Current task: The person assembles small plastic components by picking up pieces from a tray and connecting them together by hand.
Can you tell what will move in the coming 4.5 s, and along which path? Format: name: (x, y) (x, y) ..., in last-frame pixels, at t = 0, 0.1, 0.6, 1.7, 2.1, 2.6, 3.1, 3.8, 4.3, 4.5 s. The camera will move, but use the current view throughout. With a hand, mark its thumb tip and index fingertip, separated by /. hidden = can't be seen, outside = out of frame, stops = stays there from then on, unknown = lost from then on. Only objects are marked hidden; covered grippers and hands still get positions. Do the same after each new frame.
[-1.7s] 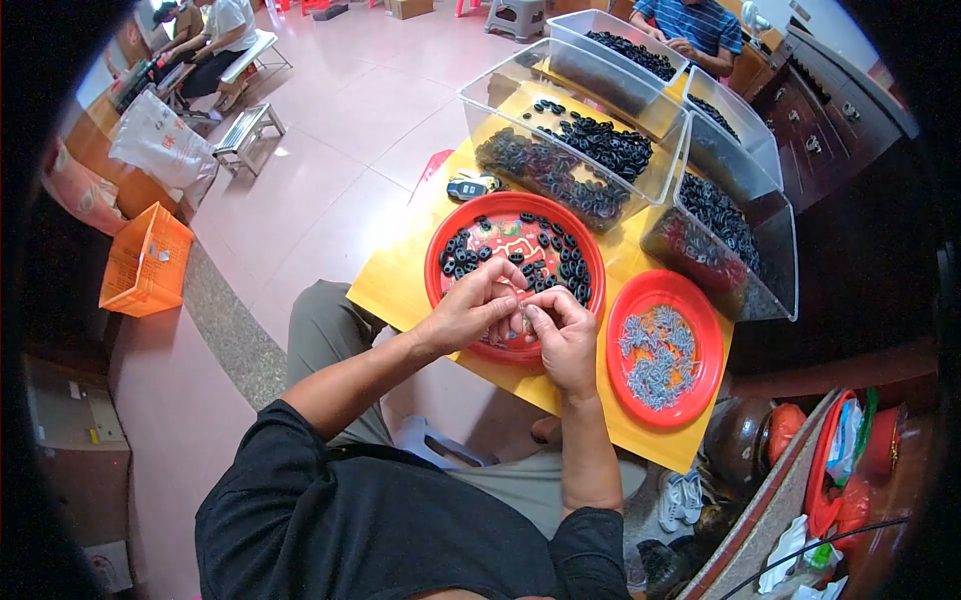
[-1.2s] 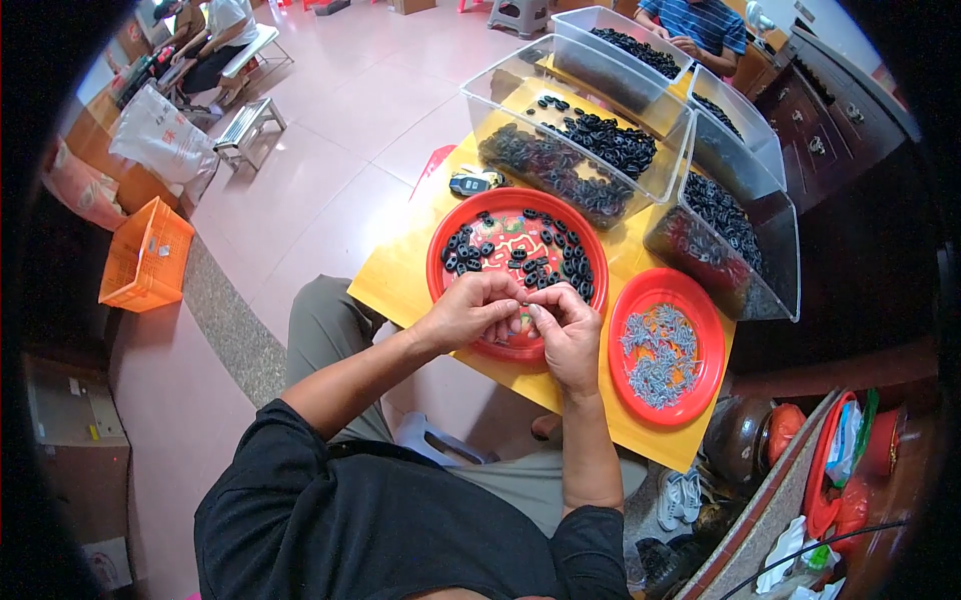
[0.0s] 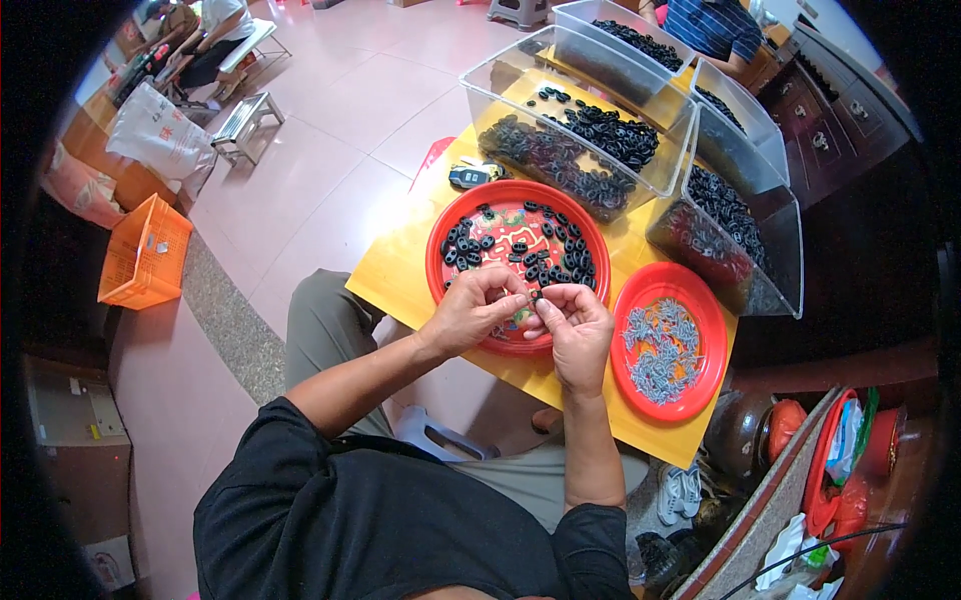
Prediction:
small black plastic insert: (536, 295) (536, 296) (549, 294) (603, 285) (604, 284) (573, 301) (555, 304) (551, 307) (543, 311) (541, 311)
left hand: (525, 299)/(522, 303) (525, 299)/(522, 301) (528, 291)/(522, 292) (527, 266)/(528, 257) (537, 277)/(535, 268) (530, 307)/(532, 305) (536, 318)/(529, 321) stops
right hand: (541, 298)/(543, 291) (541, 299)/(543, 291) (552, 297)/(554, 289) (605, 289)/(612, 274) (606, 289)/(613, 276) (577, 306)/(578, 290) (563, 308)/(560, 296) (557, 313)/(554, 304) (549, 315)/(544, 309) (547, 315)/(545, 311)

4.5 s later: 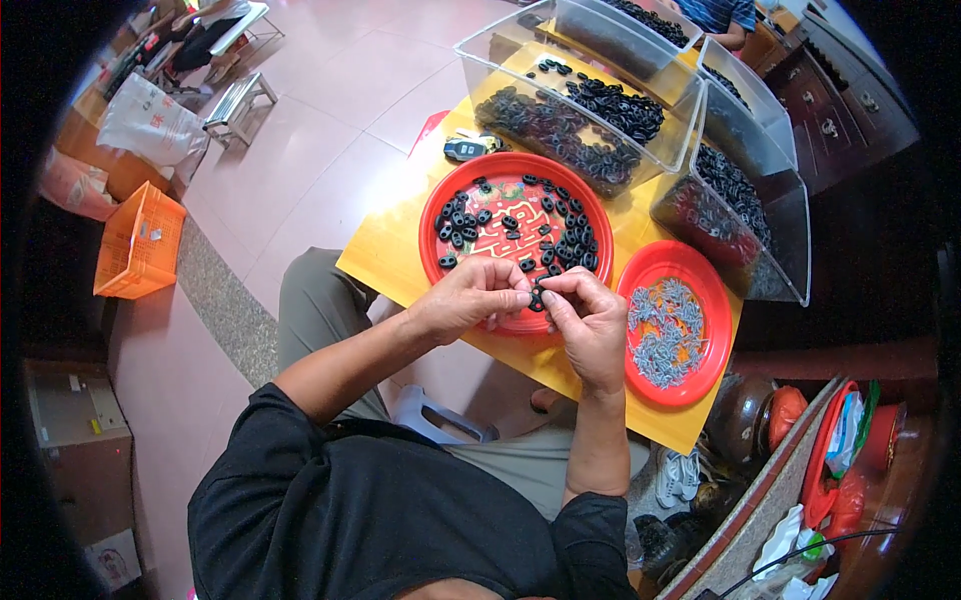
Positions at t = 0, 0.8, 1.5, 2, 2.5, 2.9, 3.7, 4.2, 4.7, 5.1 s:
small black plastic insert: hidden hidden hidden hidden hidden (516, 235) (526, 262) (532, 268) (546, 264) (541, 260)
left hand: (530, 296)/(525, 298) (525, 285)/(519, 289) (529, 285)/(528, 288) (488, 283)/(481, 277) (512, 263)/(508, 257) (472, 261)/(473, 254) (514, 265)/(513, 271) (523, 271)/(520, 278) (512, 248)/(523, 272) (521, 260)/(518, 276)
right hand: (547, 294)/(545, 289) (526, 301)/(539, 282) (541, 296)/(550, 271) (789, 219)/(800, 200) (557, 257)/(558, 248) (522, 238)/(527, 233) (533, 260)/(531, 270) (536, 271)/(542, 278) (549, 262)/(546, 273) (554, 260)/(542, 265)

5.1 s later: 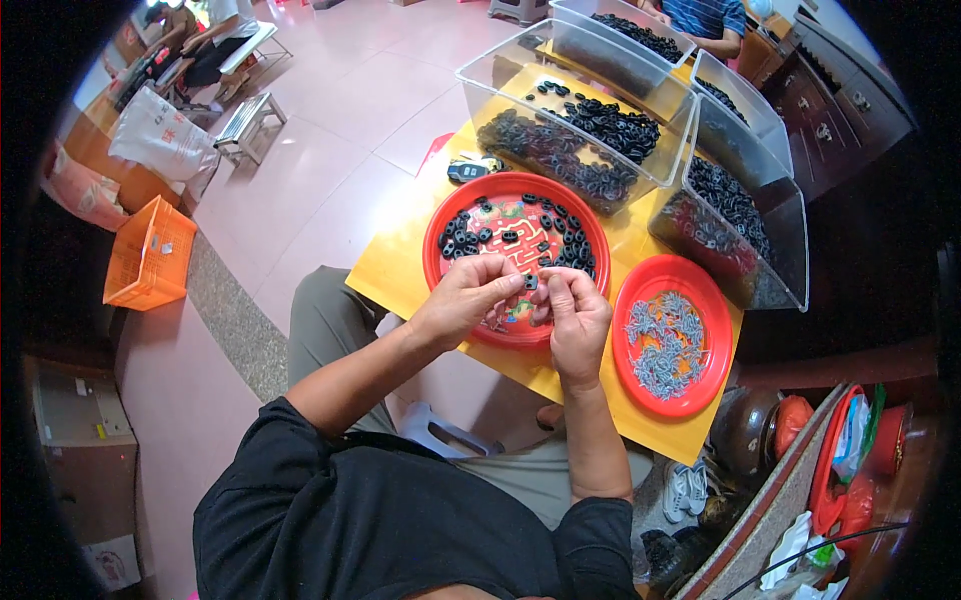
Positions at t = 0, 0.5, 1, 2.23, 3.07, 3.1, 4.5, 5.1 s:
small black plastic insert: (541, 276) (564, 276) (607, 277) (561, 285) (547, 297) stops
left hand: (521, 276)/(519, 291) (520, 275)/(516, 286) (528, 280)/(520, 267) (531, 295)/(541, 281) (531, 298)/(534, 299) (532, 299)/(534, 300) (536, 292)/(529, 299) (534, 289)/(527, 294)
right hand: (552, 276)/(541, 281) (568, 275)/(566, 281) (607, 279)/(605, 283) (566, 285)/(564, 292) (553, 294)/(556, 304) (552, 295)/(555, 305) (536, 310)/(548, 284) (536, 306)/(546, 282)

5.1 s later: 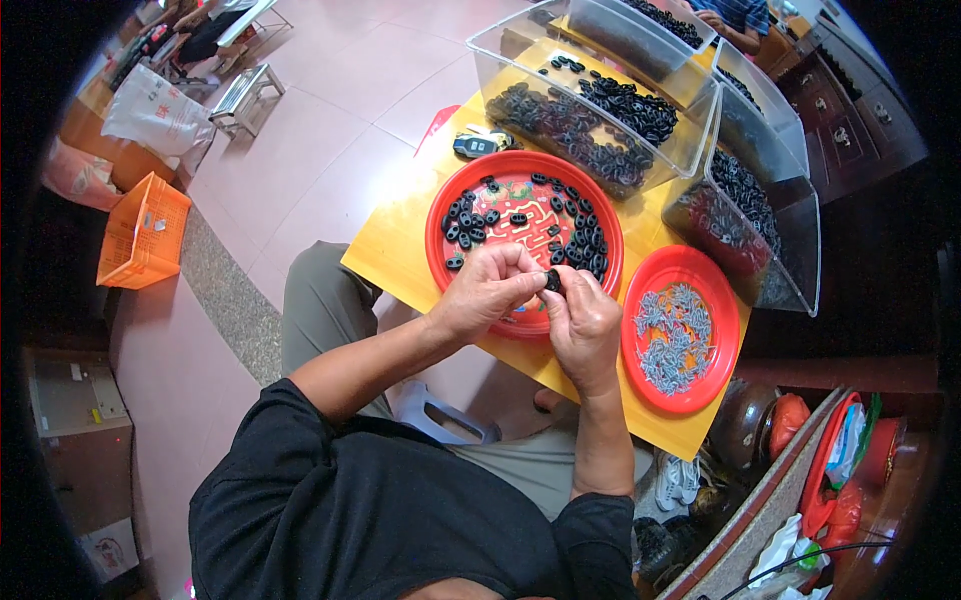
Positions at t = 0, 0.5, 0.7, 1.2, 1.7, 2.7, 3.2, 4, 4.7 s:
small black plastic insert: (554, 280) (617, 271) (780, 236) hidden hidden hidden hidden hidden hidden
black oval plastic shell: (553, 280) (617, 271) (780, 236) hidden hidden hidden hidden hidden hidden
small black plastic insert: hidden hidden hidden hidden hidden (572, 267) (550, 279) stops
left hand: (544, 277)/(536, 282) (555, 270)/(560, 267) (496, 249)/(495, 245) (520, 300)/(512, 292) (518, 287)/(517, 277) (515, 290)/(517, 285) (513, 281)/(515, 274) (536, 270)/(532, 281) (540, 271)/(538, 284)
right hand: (545, 294)/(556, 269) (606, 276)/(622, 250) (769, 238)/(782, 219) (686, 242)/(690, 228) (561, 229)/(571, 229) (577, 271)/(582, 265) (555, 280)/(552, 272) (547, 285)/(550, 278) (554, 285)/(560, 280)

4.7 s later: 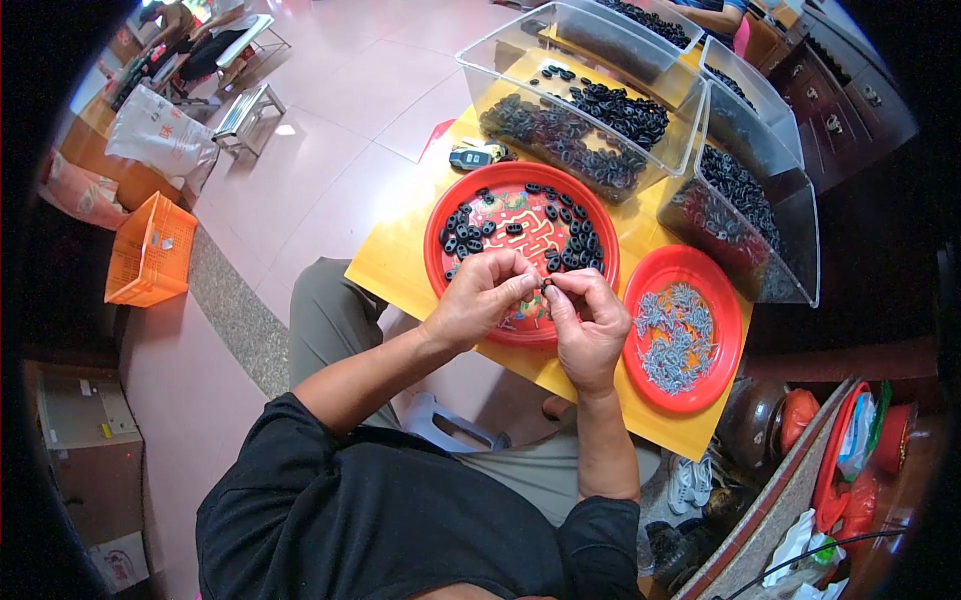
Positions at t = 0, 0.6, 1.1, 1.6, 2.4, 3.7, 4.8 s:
small black plastic insert: (547, 282) (543, 283) (551, 282) (633, 274) (586, 294) (549, 296) (558, 304)
left hand: (537, 275)/(535, 289) (536, 284)/(532, 292) (537, 280)/(536, 294) (545, 287)/(540, 279) (543, 297)/(551, 288) (542, 296)/(540, 269) (546, 300)/(544, 275)
right hand: (551, 288)/(556, 284) (550, 289)/(550, 287) (558, 285)/(556, 278) (629, 276)/(635, 261) (587, 297)/(590, 275) (545, 321)/(551, 278) (546, 312)/(555, 287)

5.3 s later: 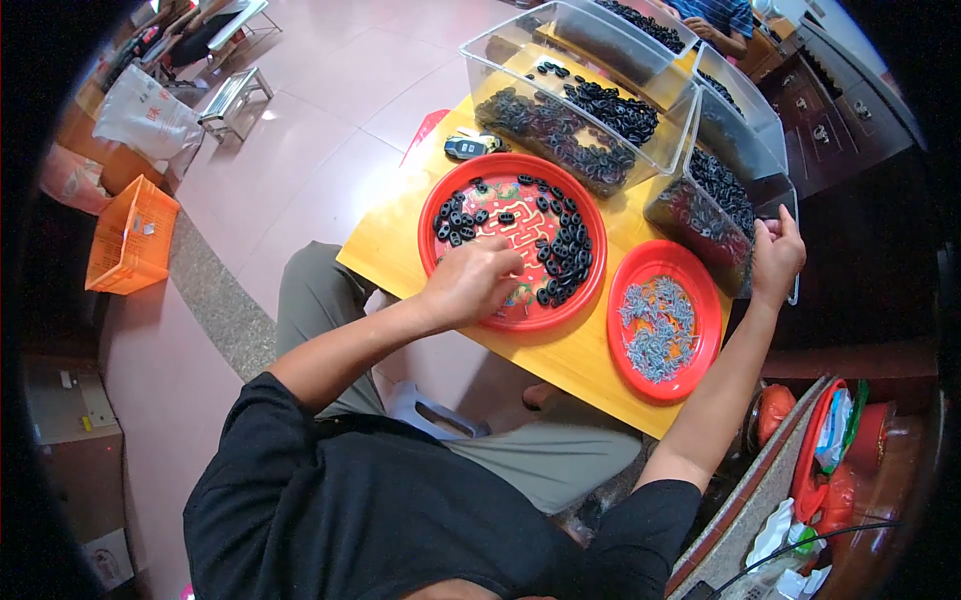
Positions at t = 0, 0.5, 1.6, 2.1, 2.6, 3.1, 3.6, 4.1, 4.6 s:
small black plastic insert: hidden hidden hidden (562, 283) (542, 272) (586, 257) (586, 255) (548, 266) (543, 268)
left hand: (512, 283)/(512, 273) (514, 287)/(517, 272) (531, 291)/(531, 280) (535, 282)/(535, 282) (540, 271)/(526, 280) (526, 311)/(529, 302) (534, 273)/(533, 274) (537, 260)/(536, 269) (540, 264)/(534, 276)
right hand: (764, 220)/(778, 205) (598, 280)/(600, 273) (562, 300)/(567, 290) (569, 287)/(571, 277) (540, 280)/(544, 274) (586, 258)/(590, 253) (590, 256)/(586, 253) (554, 263)/(551, 269) (547, 269)/(549, 278)

